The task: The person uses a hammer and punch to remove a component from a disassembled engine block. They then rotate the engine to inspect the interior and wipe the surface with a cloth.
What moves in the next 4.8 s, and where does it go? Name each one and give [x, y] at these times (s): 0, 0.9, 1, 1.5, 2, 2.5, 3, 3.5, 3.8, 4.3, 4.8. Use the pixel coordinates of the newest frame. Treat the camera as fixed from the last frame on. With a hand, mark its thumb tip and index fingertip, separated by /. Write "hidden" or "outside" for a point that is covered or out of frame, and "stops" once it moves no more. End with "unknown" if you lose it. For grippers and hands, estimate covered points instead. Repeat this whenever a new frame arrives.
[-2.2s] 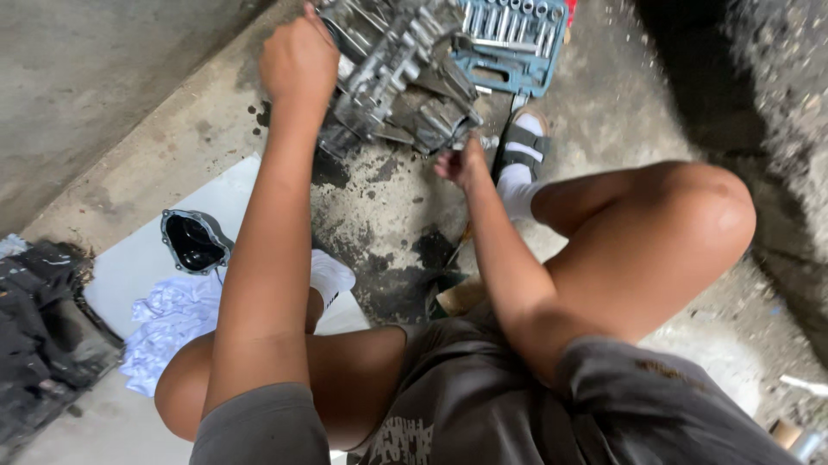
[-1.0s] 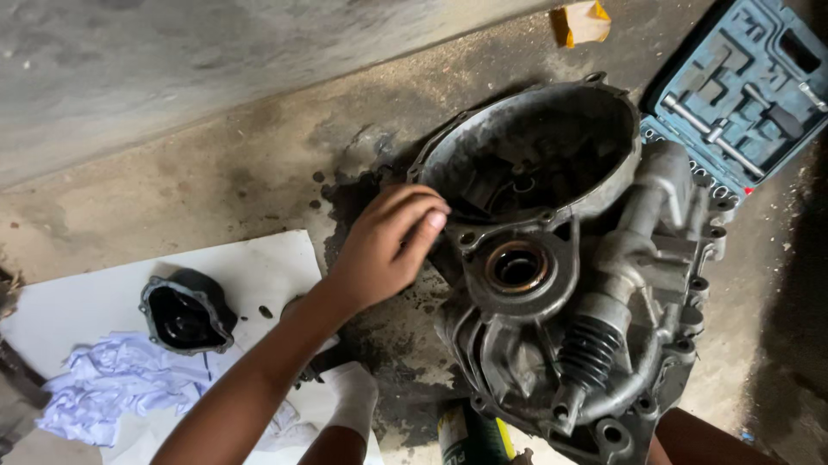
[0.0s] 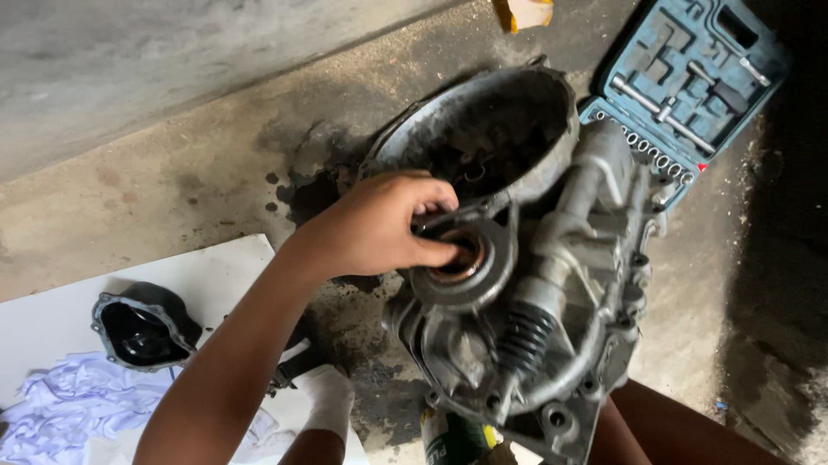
gray metal transmission housing: [524, 252] [527, 253] [525, 251] [513, 242] [512, 235] [516, 238] [523, 239] [523, 236] [517, 235] [487, 236] [481, 238]
left hand: [448, 254]/[453, 221] [445, 251]/[468, 220] [440, 250]/[466, 209] [478, 269]/[457, 253] [509, 207]/[455, 204] [546, 262]/[468, 249] [497, 223]/[431, 257] [479, 221]/[416, 250] [466, 230]/[408, 254] [417, 257]/[385, 275] [413, 258]/[388, 276]
right hand: [518, 354]/[495, 357] [539, 351]/[519, 351] [536, 347]/[516, 347] [501, 278]/[488, 260] [607, 223]/[592, 212] [597, 262]/[577, 257] [609, 241]/[583, 232] [613, 244]/[584, 228] [611, 241]/[579, 227] [605, 214]/[572, 211] [601, 206]/[568, 206]

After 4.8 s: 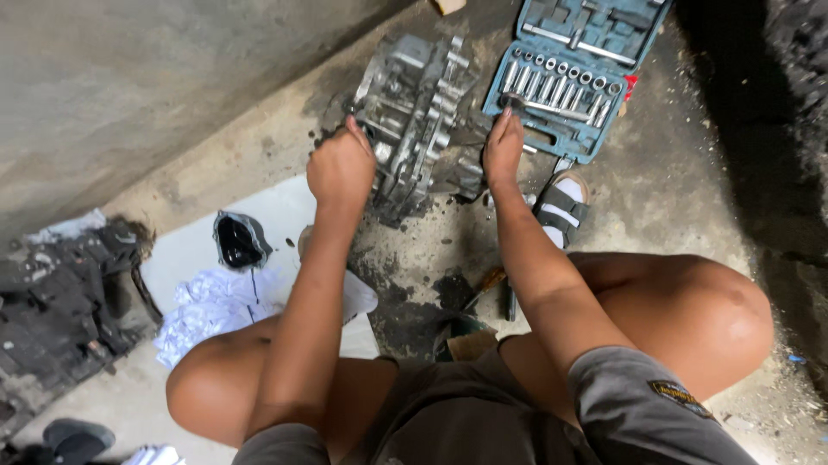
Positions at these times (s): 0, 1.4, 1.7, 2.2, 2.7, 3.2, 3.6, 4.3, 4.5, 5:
gray metal transmission housing: [417, 123] [417, 142] [416, 145] [407, 138] [408, 128] stops
left hand: [355, 114]/[355, 146] [359, 86]/[362, 114] [360, 84]/[361, 111] [359, 90]/[359, 118] [359, 129]/[341, 146] [349, 136]/[332, 150] [347, 137]/[329, 152] [347, 135]/[327, 149] [343, 140]/[325, 154] [339, 138]/[322, 152]
right hand: [507, 97]/[498, 113] [448, 127]/[478, 133] [418, 227]/[440, 216] [540, 158]/[563, 154] [495, 146]/[473, 165] [499, 144]/[481, 176] [493, 141]/[480, 173] [493, 139]/[479, 167] [491, 141]/[475, 168] [494, 137]/[481, 171]

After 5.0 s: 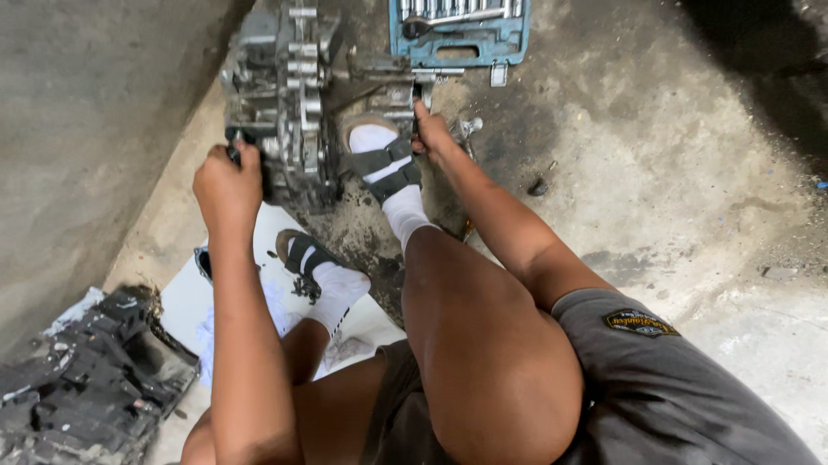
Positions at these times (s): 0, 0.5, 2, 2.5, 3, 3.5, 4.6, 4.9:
gray metal transmission housing: [305, 103] [305, 96] [304, 106] [309, 100] [315, 110] [313, 113] [328, 174] [331, 165]
left hand: [243, 141]/[237, 161] [242, 120]/[232, 140] [244, 140]/[236, 160] [245, 112]/[239, 132] [232, 90]/[244, 124] [237, 145]/[246, 159] [263, 254]/[291, 270] [270, 220]/[276, 236]
right hand: [406, 74]/[409, 115] [406, 73]/[406, 114] [407, 78]/[405, 116] [469, 101]/[488, 117] outside [429, 45]/[423, 70] [408, 137]/[422, 134] [422, 141]/[430, 135]

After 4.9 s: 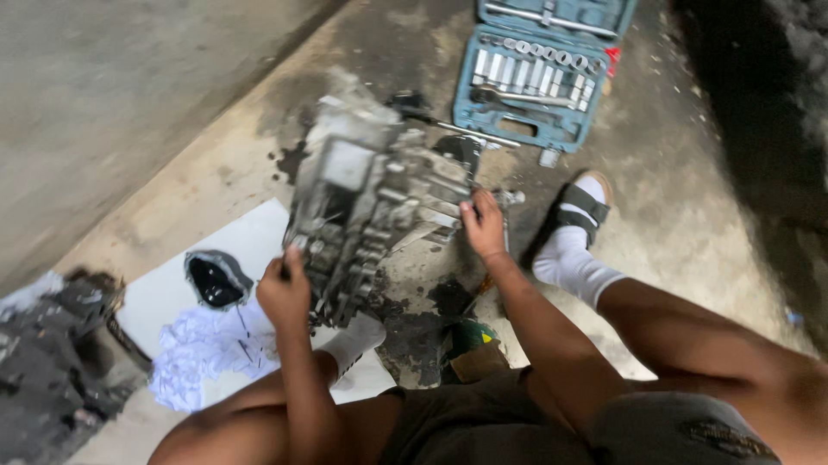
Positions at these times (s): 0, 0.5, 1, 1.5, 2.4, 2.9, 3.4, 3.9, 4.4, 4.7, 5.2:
gray metal transmission housing: [362, 200] [360, 160] [354, 159] [358, 155] [360, 169] [395, 182] [337, 141] [336, 129] [330, 127] [333, 126] [318, 151]
left hand: [291, 248]/[289, 262] [255, 166]/[265, 190] [236, 135]/[256, 164] [373, 218]/[384, 210] [337, 222]/[364, 202] [393, 261]/[404, 248] [326, 158]/[326, 135] [232, 137]/[246, 133] [231, 97]/[247, 106] [239, 112]/[251, 127] [217, 159]/[243, 153]
right hand: [461, 200]/[469, 194] [438, 200]/[456, 203] [418, 218]/[436, 212] [456, 177]/[443, 174] [449, 210]/[421, 201] [497, 252]/[471, 253] [444, 136]/[411, 155] [478, 95]/[477, 107] [360, 79]/[368, 76] [358, 104]/[366, 93] [312, 134]/[321, 128]

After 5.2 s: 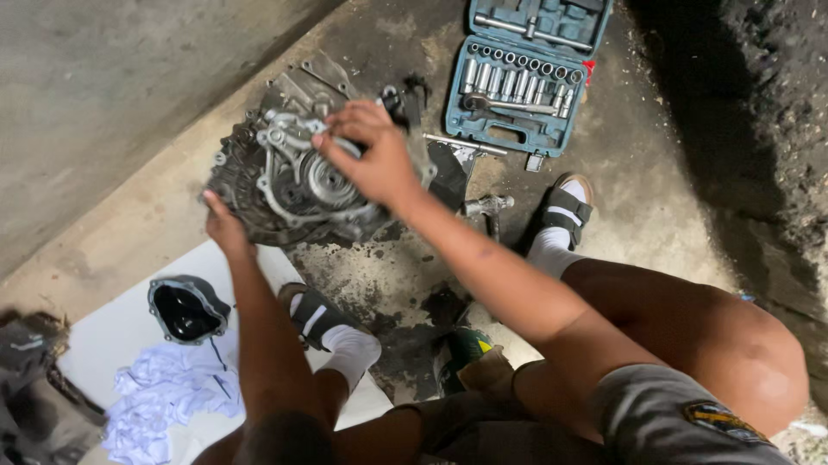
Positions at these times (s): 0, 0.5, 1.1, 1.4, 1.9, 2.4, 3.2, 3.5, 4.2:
steel socket extension bar: [466, 145] [457, 141] [474, 142] [467, 144] [557, 168] [585, 147] [550, 94] stops
left hand: [194, 173]/[220, 166] [196, 193]/[213, 182] [186, 173]/[213, 165] [185, 171]/[211, 165] [174, 214]/[188, 212] [314, 119]/[246, 100] [299, 150]/[267, 132] [307, 152]/[275, 135] [186, 302]/[179, 303]
right hand: [314, 142]/[321, 136] [464, 151]/[468, 143] [433, 134]/[429, 122] [435, 137]/[441, 136] [552, 154]/[560, 156] [638, 109]/[616, 130] [503, 117]/[497, 118] [503, 110]/[495, 112] [520, 139]/[514, 144]

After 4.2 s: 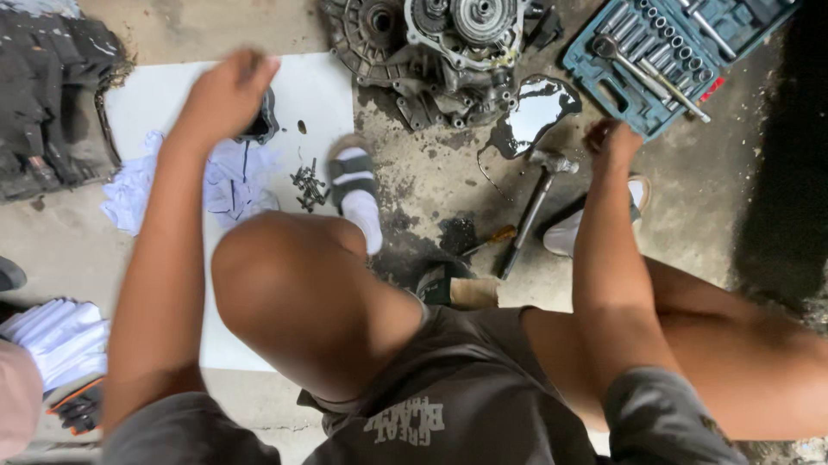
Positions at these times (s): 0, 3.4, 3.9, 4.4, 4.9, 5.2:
pale lavender cloth rag: [213, 178] hidden hidden hidden [525, 124] [520, 126]
left hand: [271, 67]/[258, 73] [515, 102]/[514, 94] [504, 20]/outside [517, 11]/outside outside [517, 1]/outside

